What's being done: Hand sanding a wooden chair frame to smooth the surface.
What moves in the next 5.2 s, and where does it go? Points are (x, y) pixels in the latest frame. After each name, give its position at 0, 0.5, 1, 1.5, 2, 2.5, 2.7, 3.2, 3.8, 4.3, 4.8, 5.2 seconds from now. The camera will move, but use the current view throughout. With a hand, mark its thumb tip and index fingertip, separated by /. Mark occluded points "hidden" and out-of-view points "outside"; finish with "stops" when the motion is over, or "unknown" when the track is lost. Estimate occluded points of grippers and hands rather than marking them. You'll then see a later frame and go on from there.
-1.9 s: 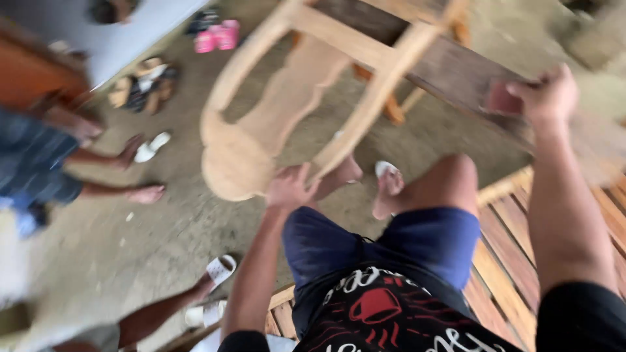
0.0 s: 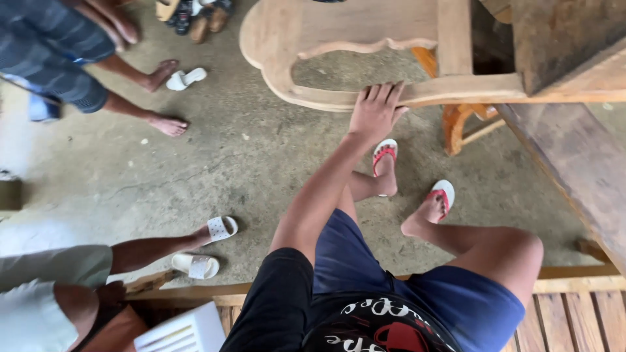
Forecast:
wooden chair frame: (411, 29) (413, 33) (416, 37) (418, 40) (423, 82) (391, 105) (379, 103) (365, 111) (357, 118) (360, 115) (354, 117) (355, 117)
reddish-brown sandpaper piece: hidden hidden hidden outside outside (548, 202) (483, 167) (355, 148) (371, 157) (368, 162) (357, 147) (369, 160)
left hand: (406, 109)/(403, 82) (405, 114)/(403, 80) (408, 130)/(407, 99) (339, 130)/(323, 102) (418, 183)/(396, 166) (363, 195)/(350, 178) (284, 154)/(261, 155) (297, 134)/(274, 143) (298, 137)/(273, 161) stops

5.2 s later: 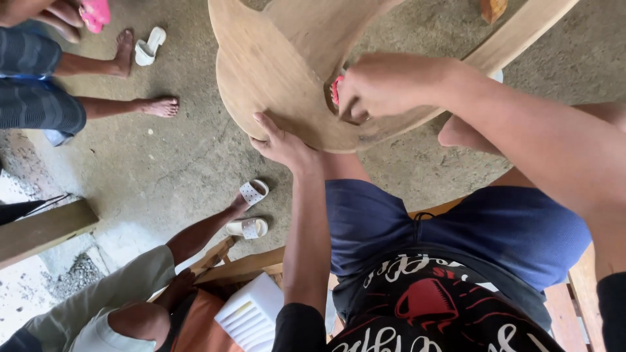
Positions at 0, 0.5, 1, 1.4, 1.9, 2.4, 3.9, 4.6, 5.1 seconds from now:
reddish-brown sandpaper piece: (352, 112) (352, 118) (334, 64) (326, 79) (333, 82) (362, 112) (329, 96) (351, 121) (311, 80)
left hand: (256, 112)/(250, 141) (253, 111)/(249, 138) (254, 114)/(251, 128) (255, 116)/(250, 132) (256, 118)/(253, 128) (257, 115)/(253, 129) (257, 117)/(257, 124) (255, 116)/(250, 132) (255, 118)/(250, 127)
right hand: (358, 118)/(346, 125) (360, 127)/(340, 133) (336, 62)/(336, 69) (341, 100)/(328, 106) (329, 80)/(322, 79) (381, 108)/(351, 130) (339, 95)/(322, 97) (370, 106)/(340, 130) (341, 76)/(313, 93)

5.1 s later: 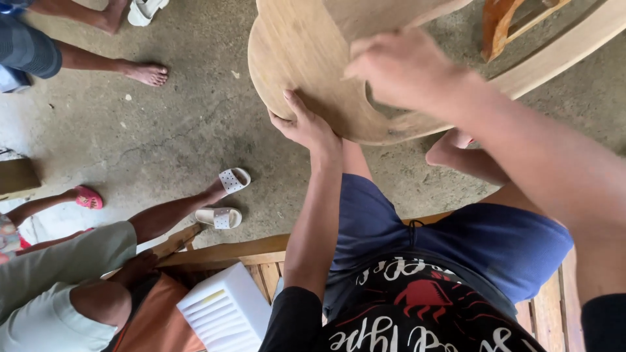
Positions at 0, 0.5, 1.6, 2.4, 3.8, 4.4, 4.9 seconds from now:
wooden chair frame: (357, 29) (370, 19) (370, 20) (378, 9) (370, 7) outside outside
reddish-brown sandpaper piece: (358, 61) outside outside outside outside outside (270, 6)
left hand: (285, 91)/(269, 102) (283, 89)/(275, 100) (289, 88)/(276, 93) (292, 90)/(277, 96) (292, 89)/(277, 96) (274, 93)/(277, 96) (264, 103)/(290, 83)
right hand: (384, 65)/(350, 78) outside outside outside outside outside (268, 29)/outside

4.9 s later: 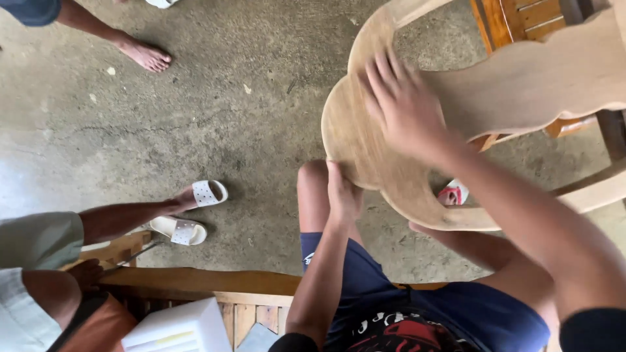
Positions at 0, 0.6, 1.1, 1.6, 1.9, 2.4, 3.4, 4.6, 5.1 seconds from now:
wooden chair frame: (479, 98) (474, 101) (471, 106) (471, 107) (476, 105) (471, 101) (467, 108) (477, 116) (491, 109)
reddish-brown sandpaper piece: (377, 78) (399, 191) (399, 194) (389, 181) (361, 37) (341, 86) (349, 195) (390, 136) (378, 72)
left hand: (327, 156)/(349, 141) (330, 155)/(349, 135) (330, 157)/(333, 138) (330, 159)/(357, 140) (323, 154)/(358, 141) (325, 157)/(363, 146) (332, 157)/(365, 143) (322, 158)/(361, 146) (355, 170)/(359, 149)
right hand: (365, 96)/(366, 65) (396, 213)/(392, 179) (396, 225)/(394, 185) (381, 232)/(375, 175) (357, 83)/(348, 53) (342, 104)/(334, 77) (357, 220)/(338, 191) (379, 171)/(384, 140) (374, 98)/(383, 64)

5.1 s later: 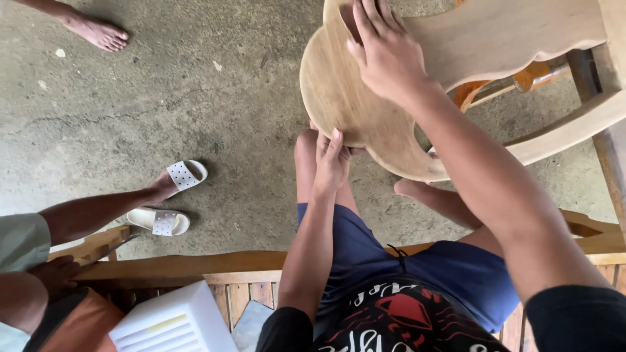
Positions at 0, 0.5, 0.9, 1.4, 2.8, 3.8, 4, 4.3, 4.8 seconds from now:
wooden chair frame: (469, 49) (465, 43) (464, 39) (465, 54) (491, 71) (509, 114) (509, 114) (471, 73) (479, 72)
reddish-brown sandpaper piece: (353, 20) outside outside (370, 66) hidden (494, 243) (421, 184) (408, 131) (419, 90)
left hand: (337, 129)/(340, 109) (335, 130)/(339, 106) (335, 132)/(340, 111) (323, 125)/(338, 105) (374, 146)/(375, 130) (475, 256)/(467, 215) (411, 191)/(408, 164) (389, 148)/(431, 140) (431, 114)/(420, 135)

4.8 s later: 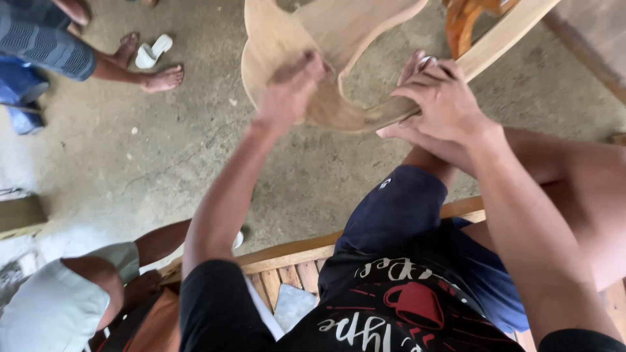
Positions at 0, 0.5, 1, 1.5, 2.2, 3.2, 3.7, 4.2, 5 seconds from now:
wooden chair frame: (347, 34) (350, 46) (354, 39) (360, 31) (359, 29) (355, 39) (353, 38) (363, 47) (360, 46)
reddish-brown sandpaper piece: (308, 66) (326, 98) (318, 93) (311, 79) (296, 69) (291, 85) (311, 115) (292, 124) (266, 85)
left hand: (327, 81)/(330, 101) (324, 88)/(335, 79) (312, 87)/(324, 93) (307, 96)/(315, 74) (291, 77)/(292, 50) (297, 104)/(299, 81) (294, 131)/(304, 108) (267, 134)/(279, 105) (273, 113)/(278, 89)
right hand: (384, 144)/(392, 99) (413, 115)/(393, 101) (403, 121)/(392, 102) (407, 123)/(388, 100) (414, 120)/(396, 100) (409, 128)/(398, 103) (388, 140)/(392, 102) (406, 125)/(414, 113) (394, 136)/(416, 108)

